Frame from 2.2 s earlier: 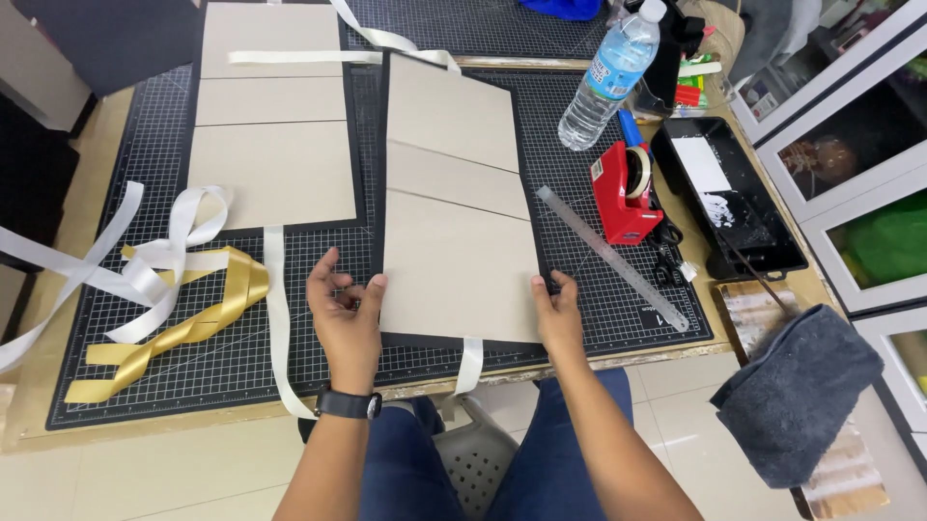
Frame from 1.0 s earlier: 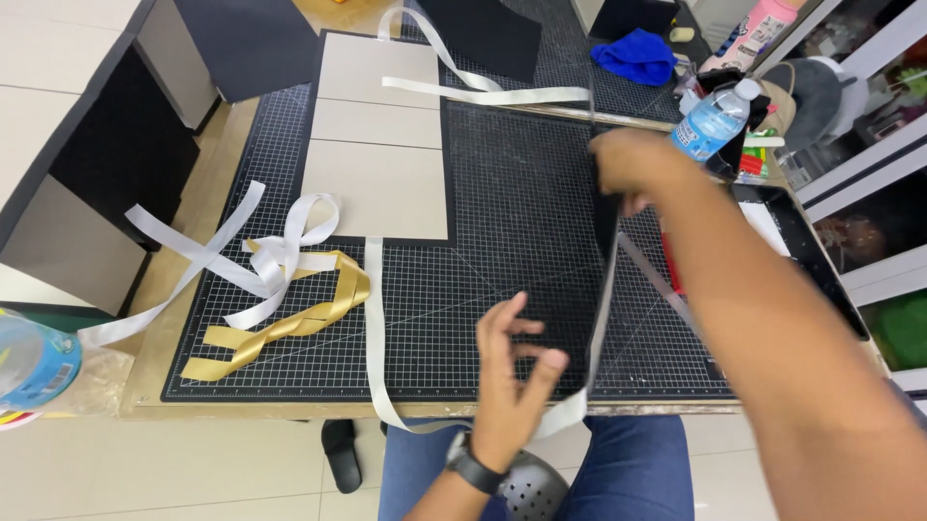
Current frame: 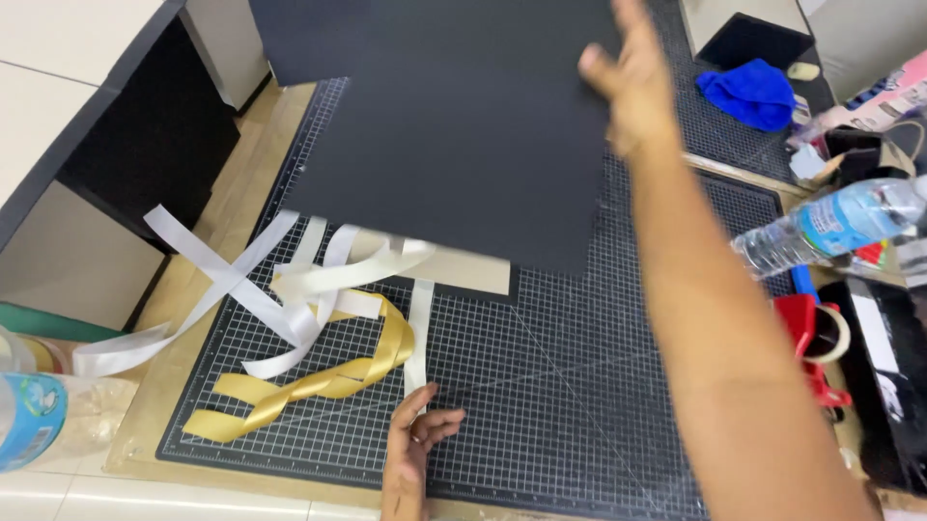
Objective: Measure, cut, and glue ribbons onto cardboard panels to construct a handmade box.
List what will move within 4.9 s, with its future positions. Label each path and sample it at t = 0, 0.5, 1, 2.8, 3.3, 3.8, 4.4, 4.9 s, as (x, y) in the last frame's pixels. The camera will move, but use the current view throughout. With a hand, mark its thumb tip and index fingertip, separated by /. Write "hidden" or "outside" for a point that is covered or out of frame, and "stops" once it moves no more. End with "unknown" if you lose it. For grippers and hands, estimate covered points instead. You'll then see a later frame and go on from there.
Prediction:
black-backed cardboard panel with cream ribbon: (463, 101) (456, 172) (426, 157) stops
beige cardboard panel with black border: (51, 80) (51, 80) (51, 80) (216, 174) (490, 363) (601, 335) (617, 325) (623, 311)
steel ruler: (755, 407) (755, 407) (755, 407) (755, 407) (755, 407) (755, 407) (737, 390) (751, 439)
left hand: (399, 459)/(427, 394) (393, 483)/(417, 404) (388, 470)/(397, 396) (164, 364)/(260, 275) outside outside/(550, 451) (562, 477)/(557, 393) (568, 492)/(567, 377)
right hand: (580, 52)/outside (529, 158)/(545, 134) (528, 142)/(541, 130) (477, 402)/(396, 336) (591, 370)/(586, 332) (702, 378)/(701, 351) (758, 436)/(776, 416) (760, 469)/(782, 443)

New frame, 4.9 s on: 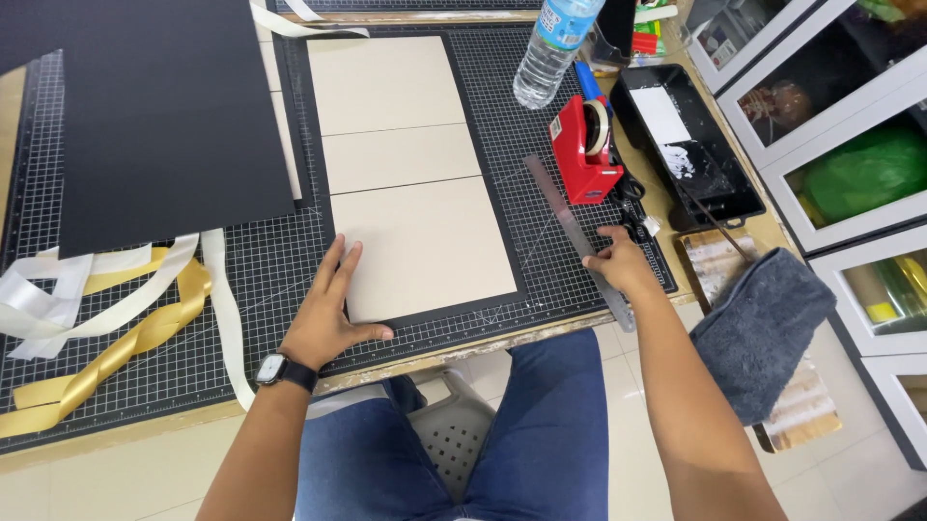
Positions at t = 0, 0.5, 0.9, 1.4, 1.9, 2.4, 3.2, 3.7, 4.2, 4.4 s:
steel ruler: (579, 243) (577, 246) (555, 232) (532, 272) stops
left hand: (394, 338)/(359, 244) (394, 335)/(356, 248) (392, 333)/(357, 251) (439, 298)/(434, 264) (444, 294)/(439, 272) (450, 295)/(444, 271) stops
right hand: (585, 262)/(601, 234) (583, 271)/(597, 245) (589, 254)/(583, 244) (544, 272)/(550, 258) (549, 272)/(550, 250) stops

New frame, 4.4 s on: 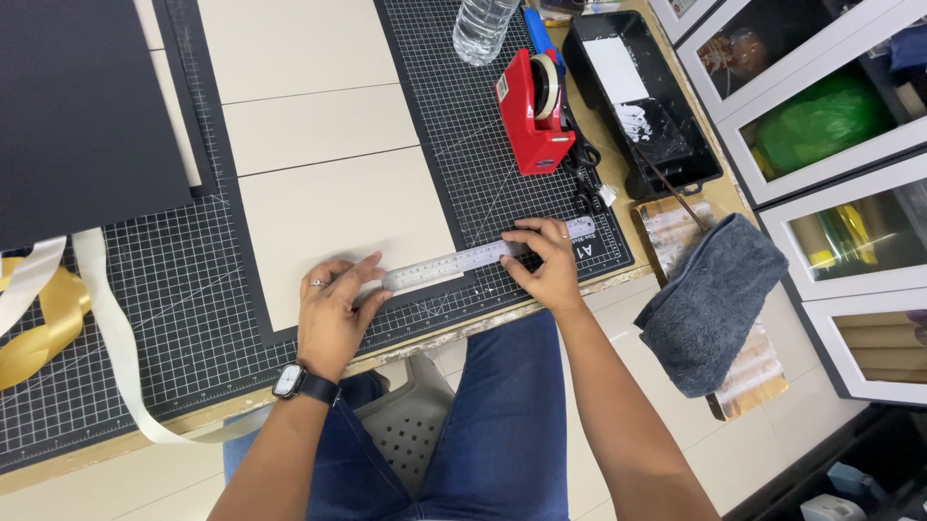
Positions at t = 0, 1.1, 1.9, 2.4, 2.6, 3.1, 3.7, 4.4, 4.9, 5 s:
left hand: (389, 291)/(378, 260) (388, 292)/(378, 260) (388, 291)/(378, 260) (387, 292)/(378, 259) (388, 291)/(378, 260) (387, 292)/(379, 260) (386, 292)/(379, 260) (385, 292)/(379, 260) (369, 286)/(370, 270) (366, 284)/(368, 268)

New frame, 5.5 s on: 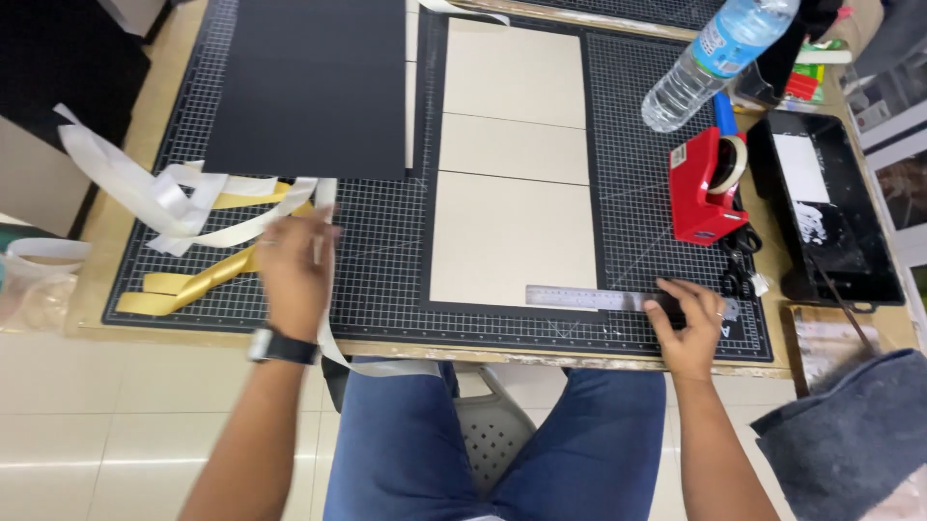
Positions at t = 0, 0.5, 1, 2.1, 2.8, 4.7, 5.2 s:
white satin ribbon: (133, 188) (125, 182) (87, 97) (537, 389) (526, 393) hidden hidden
long brown glue brush: (843, 307) (843, 307) (843, 307) hidden hidden (880, 224) (880, 222)
left hand: (328, 229)/(336, 219) (146, 188)/(120, 183) (54, 56)/outside (524, 401)/(557, 385) (527, 381)/(545, 364) unknown
right hand: (646, 302)/(660, 283) (662, 302)/(674, 290) (677, 305)/(684, 299) (524, 438)/(495, 444) (511, 453)/(491, 457) (890, 217)/(873, 223) (874, 212)/(864, 217)

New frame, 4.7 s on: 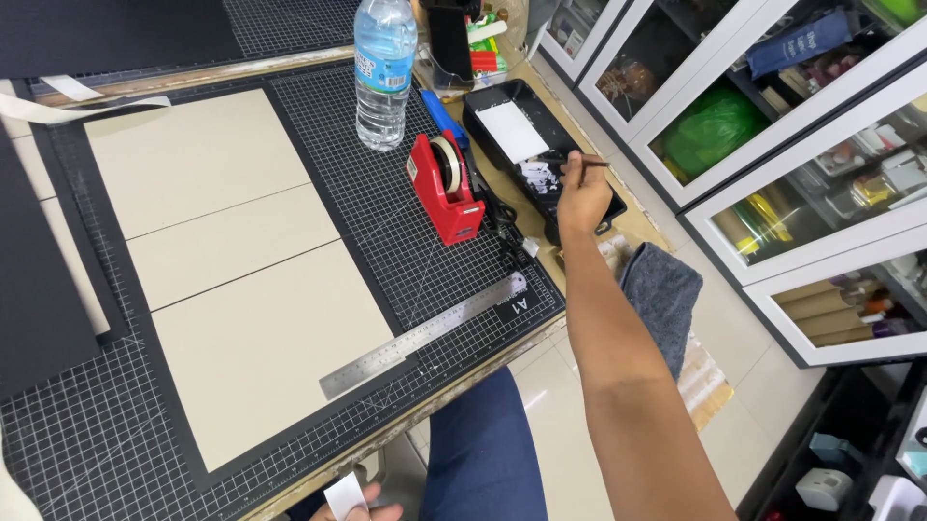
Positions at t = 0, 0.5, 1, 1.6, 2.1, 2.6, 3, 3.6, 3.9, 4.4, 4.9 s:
white satin ribbon: hidden hidden hidden (326, 520) outside outside outside outside outside outside outside
long brown glue brush: (574, 162) (573, 161) (580, 161) (484, 453) outside outside outside outside outside outside outside
right hand: (577, 153)/(572, 160) (567, 153)/(565, 158) (575, 153)/(571, 158) (518, 400)/(491, 413) outside outside outside outside outside outside outside

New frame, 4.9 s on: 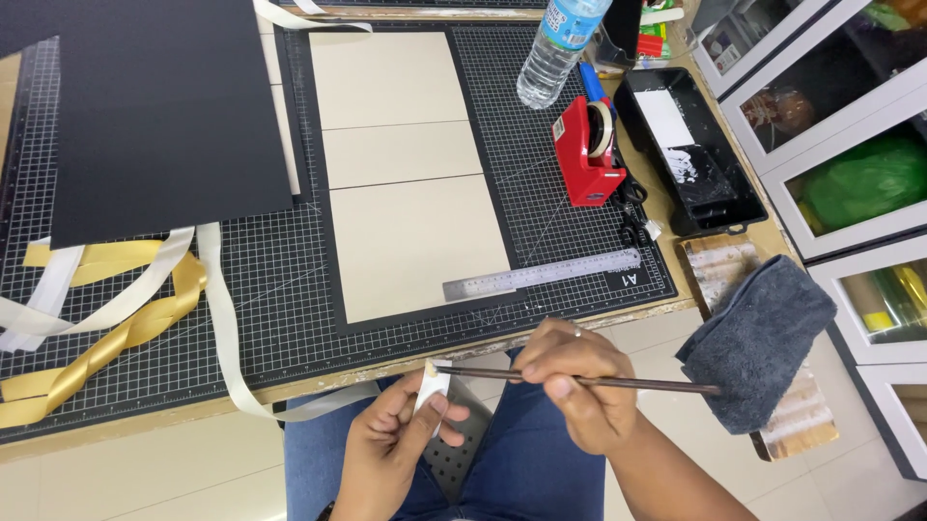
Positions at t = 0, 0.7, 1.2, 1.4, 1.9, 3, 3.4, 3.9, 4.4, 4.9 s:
white satin ribbon: (433, 386) (431, 385) (429, 386) (429, 386) (410, 393) (448, 420) (441, 352) stops
long brown glue brush: (577, 379) (572, 355) (581, 351) (636, 298) (722, 207) (715, 222) stops
left hand: (436, 407)/(445, 378) (437, 405)/(442, 370) (435, 400)/(446, 376) (433, 402)/(442, 376) (416, 408)/(388, 352) (438, 436)/(392, 344) (394, 358)/(365, 314) (404, 328)/(403, 291) (402, 334)/(409, 296) (401, 336)/(412, 295)
right hand: (554, 376)/(526, 373) (559, 358)/(536, 358) (574, 352)/(551, 352) (634, 287)/(619, 287) (710, 194)/(710, 196) (442, 428)/(431, 420) (439, 345)/(446, 361) (439, 333)/(443, 343) stops

